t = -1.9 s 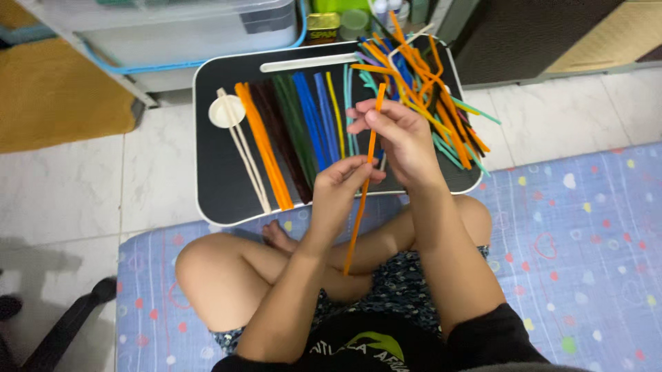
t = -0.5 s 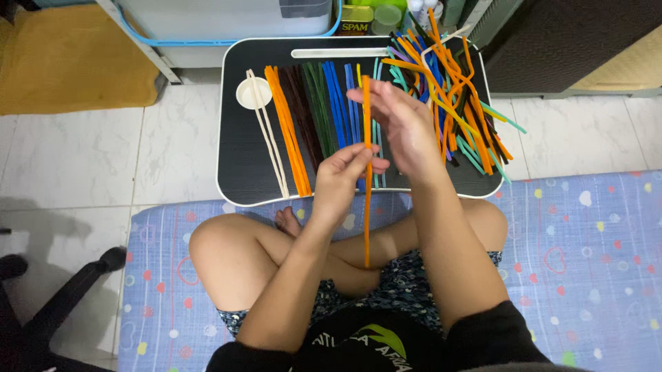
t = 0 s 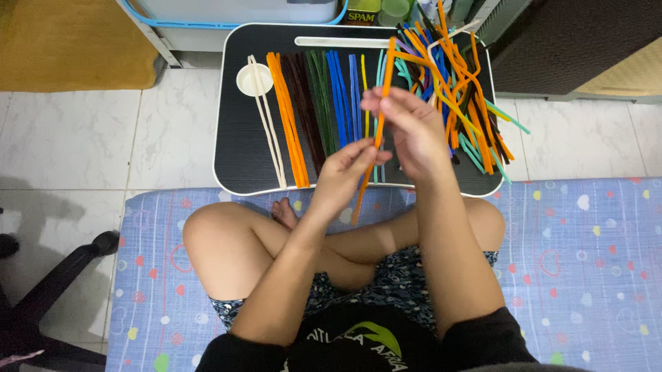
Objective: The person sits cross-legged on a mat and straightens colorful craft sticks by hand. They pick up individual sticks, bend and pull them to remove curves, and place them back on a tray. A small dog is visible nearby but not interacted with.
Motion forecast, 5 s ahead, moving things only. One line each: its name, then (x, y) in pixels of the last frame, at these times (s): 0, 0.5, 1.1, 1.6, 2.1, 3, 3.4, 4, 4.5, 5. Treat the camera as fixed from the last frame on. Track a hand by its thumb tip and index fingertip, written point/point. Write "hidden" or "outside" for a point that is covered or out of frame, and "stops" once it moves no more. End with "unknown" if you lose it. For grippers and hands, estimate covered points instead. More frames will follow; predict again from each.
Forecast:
orange pipe cleaner: (380, 130) (385, 123) (386, 128) (380, 131) (379, 136) (379, 146) (378, 152) (376, 158) (372, 159) (369, 162)
right hand: (386, 102)/(377, 90) (389, 128)/(372, 116) (388, 127)/(378, 122) (398, 119)/(375, 112) (381, 127)/(370, 118) (383, 124)/(374, 114) (383, 120)/(374, 112) (384, 116)/(376, 108) (382, 114)/(374, 104) (379, 101)/(371, 95)

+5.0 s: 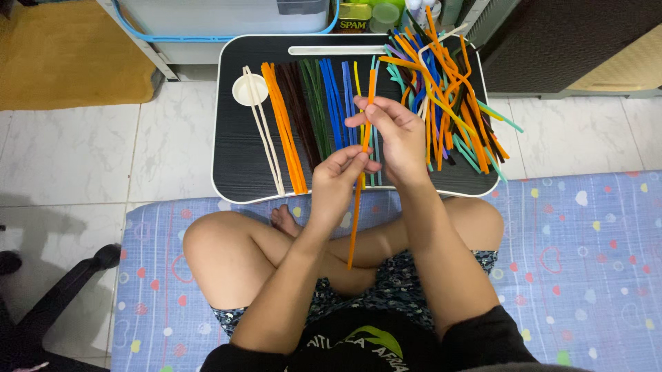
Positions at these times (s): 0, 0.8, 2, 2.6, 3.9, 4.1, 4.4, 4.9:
orange pipe cleaner: (363, 167) (358, 173) (354, 158) (356, 160) (353, 161) (355, 163) (362, 133) (357, 112)
left hand: (362, 155)/(370, 150) (359, 160)/(367, 156) (352, 153)/(360, 147) (357, 155)/(366, 149) (354, 155)/(361, 148) (357, 155)/(363, 148) (355, 161)/(358, 152) (346, 153)/(351, 148)
right hand: (370, 107)/(362, 102) (366, 103)/(359, 98) (363, 129)/(352, 120) (360, 133)/(351, 125) (354, 141)/(342, 127) (357, 139)/(346, 128) (364, 116)/(355, 106) (356, 127)/(344, 118)

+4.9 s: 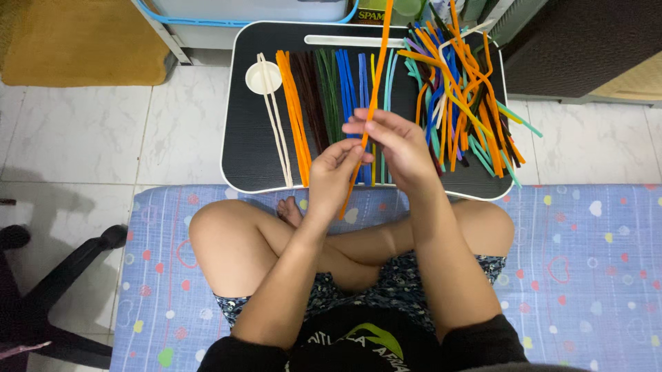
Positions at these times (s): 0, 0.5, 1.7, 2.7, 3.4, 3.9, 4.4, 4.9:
orange pipe cleaner: (372, 107) (362, 114) (339, 101) (343, 102) (355, 105) (354, 111) (354, 119) (354, 124)
left hand: (358, 149)/(363, 144) (359, 148)/(365, 143) (344, 148)/(348, 145) (344, 152)/(351, 149) (351, 159)/(352, 149) (350, 154)/(354, 144) (353, 160)/(355, 151) (355, 156)/(355, 143)
right hand: (370, 123)/(359, 113) (367, 120)/(354, 115) (342, 132)/(334, 124) (345, 138)/(337, 126) (353, 131)/(344, 123) stops

